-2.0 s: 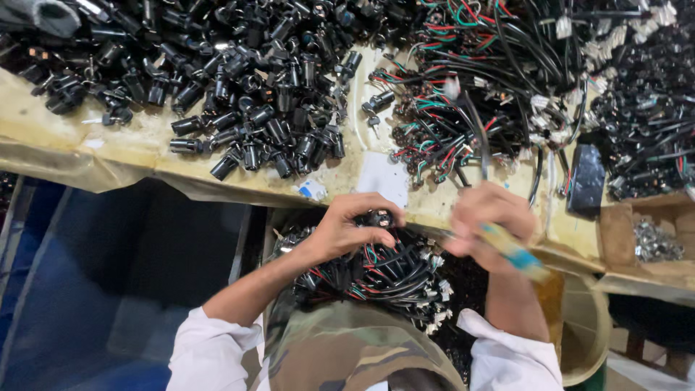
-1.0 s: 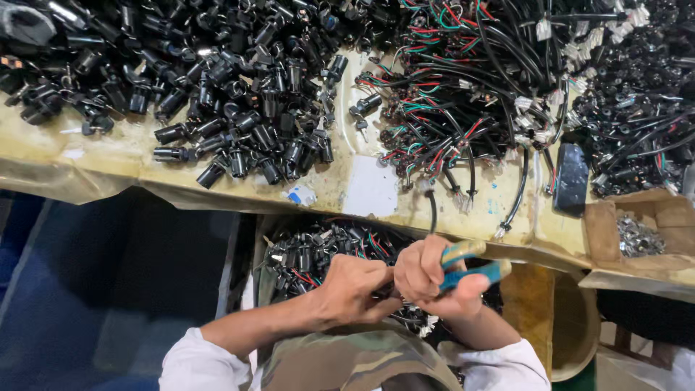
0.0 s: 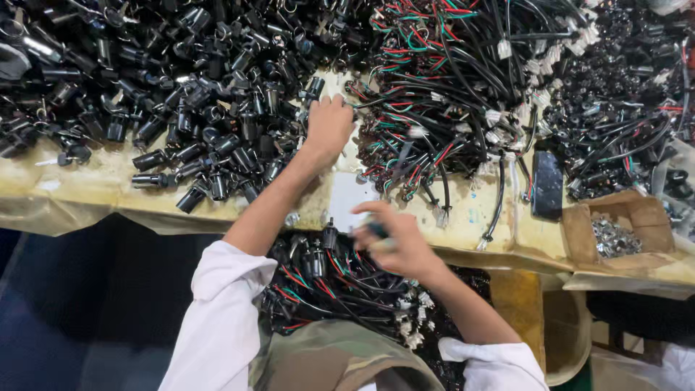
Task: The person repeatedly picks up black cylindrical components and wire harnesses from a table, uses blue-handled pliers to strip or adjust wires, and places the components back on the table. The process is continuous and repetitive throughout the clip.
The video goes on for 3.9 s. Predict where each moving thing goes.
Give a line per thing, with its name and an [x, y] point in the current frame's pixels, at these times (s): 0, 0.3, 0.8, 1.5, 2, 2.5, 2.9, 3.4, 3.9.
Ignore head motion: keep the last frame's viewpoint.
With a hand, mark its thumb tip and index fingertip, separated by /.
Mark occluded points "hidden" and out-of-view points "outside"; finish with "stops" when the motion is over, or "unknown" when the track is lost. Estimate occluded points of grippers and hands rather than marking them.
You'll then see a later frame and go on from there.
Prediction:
blue-handled pliers: [378, 234] [351, 209] [367, 203] [401, 269] [439, 248] [389, 166] [379, 166] [372, 174] [460, 163]
black cylindrical switch: [339, 110] [332, 172] [311, 233] [336, 269] [350, 284] hidden hidden hidden hidden
black wire harness: hidden hidden [402, 159] [377, 216] [366, 227] hidden hidden hidden hidden
black cylindrical switch: hidden hidden hidden hidden hidden hidden [302, 156] [297, 190] [289, 218]
left hand: [354, 125]/[346, 117] [342, 186]/[337, 163] [352, 255]/[341, 230] [359, 281]/[354, 269] [366, 303]/[360, 290] [308, 231]/[329, 215] [306, 167]/[308, 144] [312, 199]/[295, 179] [294, 225]/[290, 205]
right hand: [364, 230]/[358, 211] [344, 223]/[345, 196] [355, 204]/[371, 197] [359, 278]/[376, 258] [446, 242]/[418, 251] [387, 169]/[394, 158] [368, 166]/[372, 155] [379, 176]/[379, 168] [448, 153]/[448, 150]

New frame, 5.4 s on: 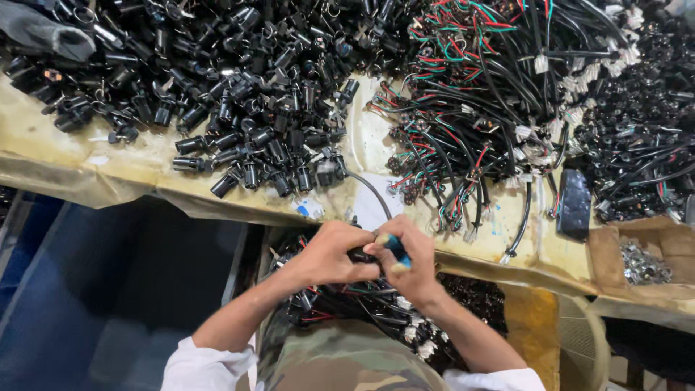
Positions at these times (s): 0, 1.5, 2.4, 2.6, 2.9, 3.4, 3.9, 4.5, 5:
blue-handled pliers: [395, 251] [373, 211] [400, 241] [394, 230] [465, 246] [430, 215] [442, 157] [467, 177] [465, 126]
black cylindrical switch: hidden [344, 151] [368, 257] [357, 239] [389, 285] [336, 197] [341, 257] hidden hidden
black wire harness: hidden hidden [423, 201] [419, 195] [418, 234] [389, 187] [405, 272] hidden hidden
bunch of wire harnesses: hidden [449, 182] [449, 182] [449, 182] [449, 182] [443, 184] [421, 152] [433, 160] [429, 159]
left hand: [378, 277]/[374, 260] [352, 163]/[344, 141] [379, 275]/[381, 261] [375, 247]/[368, 238] [403, 298]/[391, 284] [368, 194]/[371, 175] [369, 288]/[391, 285] [344, 333]/[354, 322] [338, 246]/[354, 227]
right hand: [369, 237]/[382, 232] [381, 224]/[378, 202] [378, 273]/[375, 258] [364, 230]/[383, 221] [493, 249]/[444, 265] [417, 208]/[434, 202] [433, 156]/[451, 150] [453, 183]/[469, 175] [438, 128]/[448, 125]

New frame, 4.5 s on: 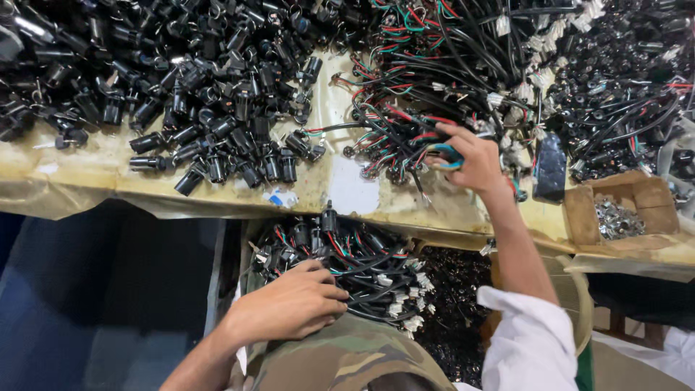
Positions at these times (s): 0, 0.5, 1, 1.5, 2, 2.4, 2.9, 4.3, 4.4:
blue-handled pliers: [446, 156] [442, 104] [470, 103] [362, 196] [382, 194] [383, 228] [444, 250] [342, 187] [345, 191]
black cylindrical switch: [299, 143] [299, 143] [301, 143] [324, 180] [330, 210] [346, 240] [368, 279] hidden hidden
black wire harness: hidden hidden hidden hidden [409, 170] [359, 172] [381, 206] hidden hidden
left hand: [330, 326]/[340, 314] [318, 239]/[332, 218] [307, 157]/[303, 134] [336, 193]/[328, 167] [349, 222]/[354, 197] [365, 256]/[349, 244] [389, 290]/[371, 281] [329, 214]/[309, 189] [325, 214]/[312, 191]
right hand: [432, 164]/[448, 154] [414, 107]/[424, 103] [453, 105]/[451, 98] [355, 200]/[362, 182] [362, 206]/[371, 190] [346, 235]/[355, 227] [455, 259]/[414, 266] [345, 196]/[343, 181] [347, 197]/[345, 181]

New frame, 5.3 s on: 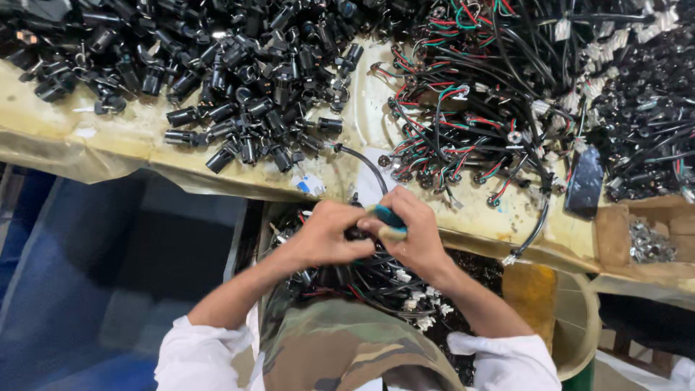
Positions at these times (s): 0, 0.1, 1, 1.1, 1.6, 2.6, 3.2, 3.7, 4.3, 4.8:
blue-handled pliers: [389, 222] [452, 251] [386, 189] [376, 185] [378, 184] [404, 215] [511, 224] [427, 234] [454, 241] [498, 221]
black cylindrical switch: [356, 232] [365, 247] hidden hidden hidden hidden hidden hidden hidden hidden
black wire harness: [372, 171] [377, 190] hidden hidden hidden hidden hidden hidden hidden hidden
black cylindrical switch: [330, 126] [330, 126] [330, 126] [328, 131] [347, 169] [362, 225] [361, 211] [341, 206] [357, 203] [356, 194]
black wire harness: hidden hidden hidden hidden hidden [388, 156] [409, 204] [390, 190] [396, 208] [392, 197]
left hand: [371, 246]/[369, 230] [378, 254]/[378, 241] [341, 254]/[356, 230] [336, 148]/[338, 121] [357, 188]/[352, 156] [381, 235]/[372, 221] [384, 219]/[387, 203] [370, 206]/[375, 191] [385, 200]/[381, 212] [386, 187]/[386, 198]
right hand: [360, 224]/[384, 215] [398, 266]/[413, 243] [381, 181]/[383, 170] [372, 191]/[381, 183] [387, 192]/[385, 174] [372, 214]/[392, 209] [506, 235]/[475, 219] [402, 199]/[412, 203] [408, 215]/[424, 217] [467, 194]/[473, 192]

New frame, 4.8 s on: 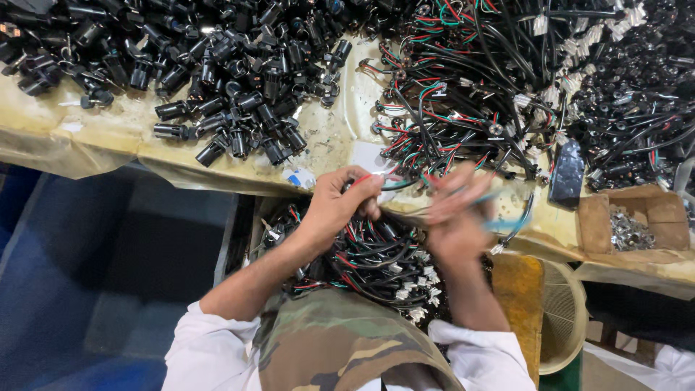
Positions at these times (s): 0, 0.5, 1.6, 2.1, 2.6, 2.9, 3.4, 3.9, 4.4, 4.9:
blue-handled pliers: [491, 212] [396, 170] [427, 222] [413, 233] [496, 255] [489, 278] [391, 189] [373, 190] [550, 184] [432, 242]
black cylindrical switch: hidden hidden [338, 176] [364, 227] [377, 262] [391, 272] hidden hidden hidden hidden
black wire harness: hidden hidden [417, 162] [406, 181] [393, 195] [408, 210] hidden hidden hidden hidden
black cylindrical switch: hidden hidden hidden hidden hidden hidden hidden [307, 142] [351, 195] [371, 247]
black wire harness: hidden hidden hidden hidden hidden hidden hidden hidden [453, 137] [392, 180]
left hand: [379, 179]/[380, 191] [334, 278]/[362, 258] [320, 159]/[344, 176] [377, 246]/[381, 226] [387, 270]/[383, 256] [406, 284]/[402, 264] [289, 204]/[317, 182] [308, 157]/[301, 124] [367, 211]/[366, 195] [386, 260]/[374, 246]
right hand: [460, 185]/[466, 183] [400, 164]/[407, 153] [382, 215]/[394, 207] [396, 232]/[399, 218] [491, 278]/[450, 261] [512, 293]/[458, 281] [389, 195]/[397, 181] [369, 201]/[378, 181] [433, 184]/[443, 178] [404, 231]/[417, 228]

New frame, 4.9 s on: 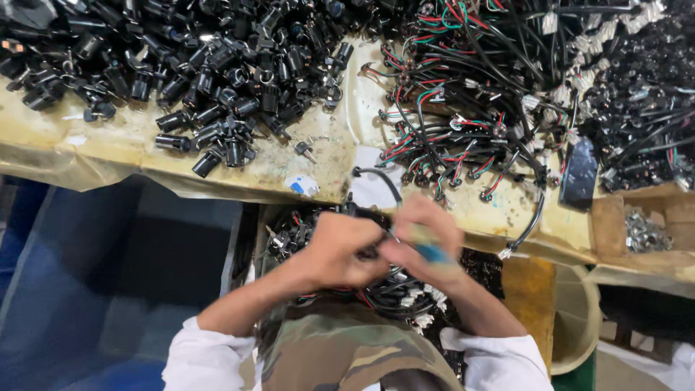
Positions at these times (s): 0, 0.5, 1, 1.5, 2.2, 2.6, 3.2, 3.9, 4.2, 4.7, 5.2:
blue-handled pliers: [429, 248] [488, 243] [446, 179] [375, 187] [385, 188] [518, 196] [428, 225] [412, 247] [500, 274] [486, 166] [555, 93]
black cylindrical switch: [369, 252] [393, 285] hidden hidden hidden hidden hidden hidden hidden hidden hidden
black wire harness: [389, 185] [417, 214] [389, 298] hidden hidden hidden hidden hidden hidden hidden hidden
black cylindrical switch: hidden hidden hidden hidden [355, 186] [365, 213] [369, 227] [375, 255] [374, 270] [349, 303] hidden
black wire harness: hidden hidden hidden hidden hidden [442, 128] [405, 175] [392, 181] [399, 205] [409, 251] hidden
left hand: [385, 266]/[372, 252] [407, 297]/[396, 279] [345, 312]/[376, 296] [270, 136]/[280, 119] [351, 194]/[364, 173] [379, 230]/[386, 213] [383, 247]/[381, 231] [380, 275]/[380, 257] [386, 281]/[384, 267] [356, 327]/[364, 309] [294, 171]/[300, 140]
right hand: [400, 237]/[414, 233] [526, 251]/[469, 270] [410, 188]/[420, 183] [366, 195]/[372, 183] [388, 200]/[390, 183] [432, 205]/[443, 198] [390, 235]/[397, 223] [396, 254]/[389, 242] [473, 285]/[452, 265] [447, 160]/[445, 167] [499, 88]/[514, 80]

